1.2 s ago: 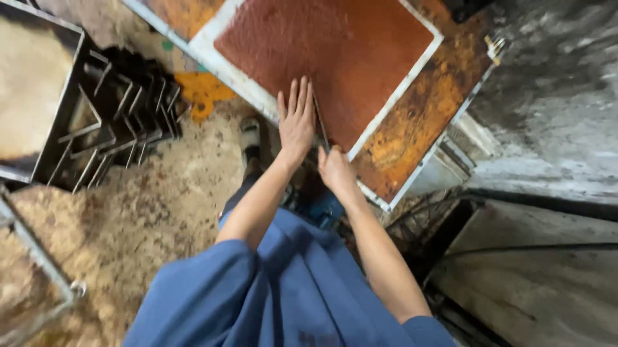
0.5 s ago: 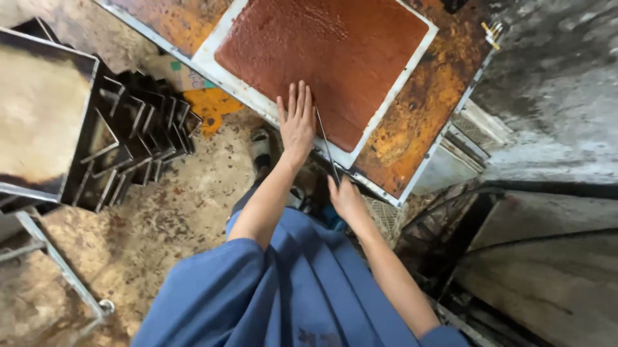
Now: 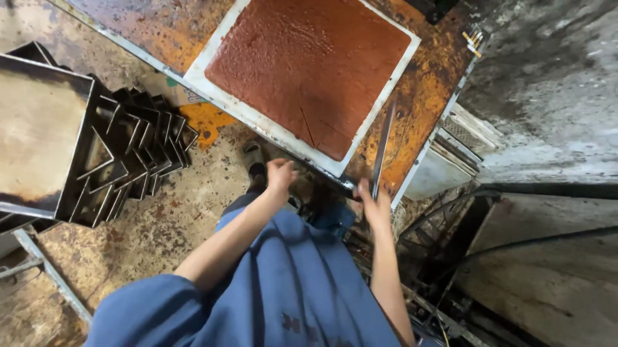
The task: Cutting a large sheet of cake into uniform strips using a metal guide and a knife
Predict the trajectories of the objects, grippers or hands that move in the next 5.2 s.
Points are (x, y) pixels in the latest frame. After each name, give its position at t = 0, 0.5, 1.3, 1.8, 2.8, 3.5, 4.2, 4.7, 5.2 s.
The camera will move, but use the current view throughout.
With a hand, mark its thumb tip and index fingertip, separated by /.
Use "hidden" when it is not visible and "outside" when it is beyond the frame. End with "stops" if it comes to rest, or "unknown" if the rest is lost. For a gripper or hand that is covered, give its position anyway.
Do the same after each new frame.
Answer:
long knife with black handle: (381, 159) (358, 147) (328, 135) (334, 119) outside outside outside outside outside
brown cake sheet on white board: (309, 66) (303, 60) (285, 53) (283, 43) stops
left hand: (294, 157)/(284, 154) (309, 158)/(306, 163) (259, 128)/(253, 123) (252, 107)/(246, 101) outside outside outside outside (281, 18)/outside
right hand: (359, 184)/(358, 192) (337, 155)/(335, 162) (309, 160)/(304, 160) (311, 146)/(309, 150) (276, 5)/outside outside outside (271, 17)/outside (272, 37)/(279, 3)

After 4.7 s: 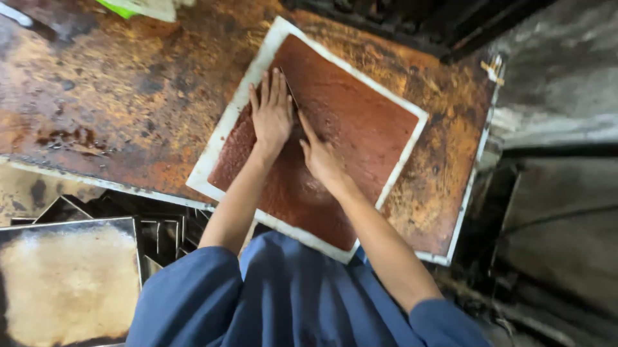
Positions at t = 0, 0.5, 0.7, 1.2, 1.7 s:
long knife with black handle: (296, 108) (304, 119) (313, 144) (320, 170) (327, 180)
left hand: (291, 96)/(283, 74) (304, 119)/(295, 98) (307, 130)/(300, 111) (317, 162)/(310, 145) (318, 169)/(313, 151)
right hand: (304, 140)/(303, 110) (309, 157)/(308, 125) (312, 175)/(312, 141) (321, 206)/(321, 174) (329, 211)/(331, 182)

